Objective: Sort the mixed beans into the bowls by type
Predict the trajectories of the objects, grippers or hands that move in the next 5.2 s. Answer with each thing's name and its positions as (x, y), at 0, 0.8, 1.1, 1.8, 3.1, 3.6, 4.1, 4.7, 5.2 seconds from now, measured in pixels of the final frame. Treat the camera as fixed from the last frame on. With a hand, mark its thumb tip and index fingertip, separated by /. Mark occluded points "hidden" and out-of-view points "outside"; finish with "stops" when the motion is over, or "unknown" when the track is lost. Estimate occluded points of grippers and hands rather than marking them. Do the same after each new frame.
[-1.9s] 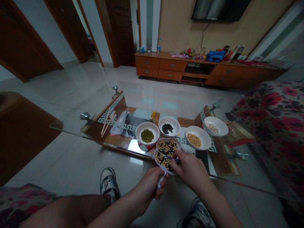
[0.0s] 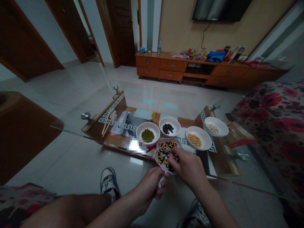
small metal spoon with purple handle: (171, 154) (165, 144) (171, 147) (177, 152) (172, 157) (173, 155) stops
right hand: (172, 155)/(171, 155) (165, 145)/(163, 142) (171, 147)/(169, 145) (178, 153)/(177, 153) (172, 157)/(171, 157) (175, 157)/(175, 157) (175, 156)/(174, 155) stops

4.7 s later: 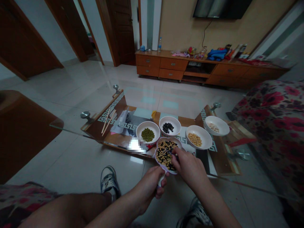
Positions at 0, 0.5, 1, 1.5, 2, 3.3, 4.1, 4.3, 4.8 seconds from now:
small metal spoon with purple handle: (172, 153) (172, 153) (171, 152) (171, 152) (171, 152) (195, 142) (179, 151) (176, 152) (173, 151)
right hand: (174, 155)/(174, 155) (174, 155)/(173, 155) (174, 155)/(173, 154) (174, 154)/(173, 153) (174, 154)/(172, 154) (195, 146)/(196, 144) (180, 152)/(180, 153) (178, 154)/(178, 154) (176, 154)/(176, 154)

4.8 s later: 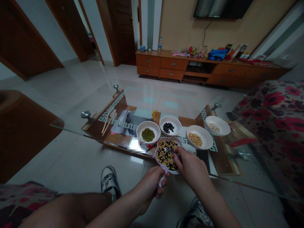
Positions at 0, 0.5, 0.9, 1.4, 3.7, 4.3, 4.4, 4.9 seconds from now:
small metal spoon with purple handle: (173, 151) (173, 152) (173, 150) (176, 137) (183, 153) (181, 147) (181, 146) (178, 146)
right hand: (176, 154)/(176, 155) (175, 154)/(175, 154) (175, 153)/(174, 152) (177, 140)/(177, 139) (186, 156)/(186, 154) (183, 148)/(183, 148) (182, 148)/(183, 147) (178, 149)/(179, 148)

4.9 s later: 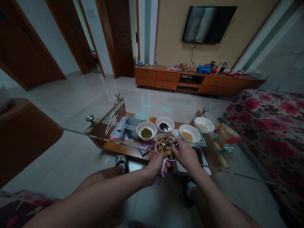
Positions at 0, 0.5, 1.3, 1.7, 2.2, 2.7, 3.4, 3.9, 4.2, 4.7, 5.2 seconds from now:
small metal spoon with purple handle: (173, 142) (171, 144) (172, 143) (174, 141) (192, 137) (183, 140) (175, 146) (175, 145) (174, 145) (174, 145) (171, 140)
right hand: (173, 145)/(174, 145) (173, 145)/(173, 144) (173, 145)/(173, 144) (175, 143)/(175, 143) (192, 138)/(194, 138) (183, 142)/(184, 141) (176, 148)/(176, 147) (176, 146)/(176, 146) (176, 146)/(175, 146) (176, 146)/(175, 146) (172, 142)/(171, 141)

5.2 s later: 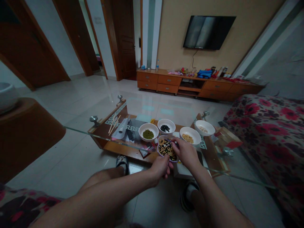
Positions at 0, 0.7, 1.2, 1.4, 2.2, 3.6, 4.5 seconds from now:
small metal spoon with purple handle: (172, 142) (167, 135) (173, 145) (173, 147) (178, 149) (181, 150) (175, 151)
right hand: (173, 143)/(172, 142) (168, 139)/(167, 138) (175, 147)/(174, 146) (175, 148)/(174, 147) (180, 150)/(179, 153) (183, 149)/(183, 151) (177, 152)/(178, 153)

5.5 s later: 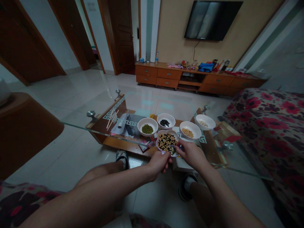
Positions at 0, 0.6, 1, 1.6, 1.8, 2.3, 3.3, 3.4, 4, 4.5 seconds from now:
small metal spoon with purple handle: (175, 146) (175, 145) (182, 138) (192, 134) (184, 137) (178, 146) (176, 147) (176, 147) (176, 145) (167, 134)
right hand: (176, 147)/(177, 148) (177, 146)/(177, 148) (183, 140)/(183, 140) (191, 136)/(194, 136) (184, 140)/(185, 140) (178, 146)/(180, 146) (177, 147)/(178, 147) (178, 147)/(179, 147) (177, 146)/(178, 147) (168, 136)/(168, 136)

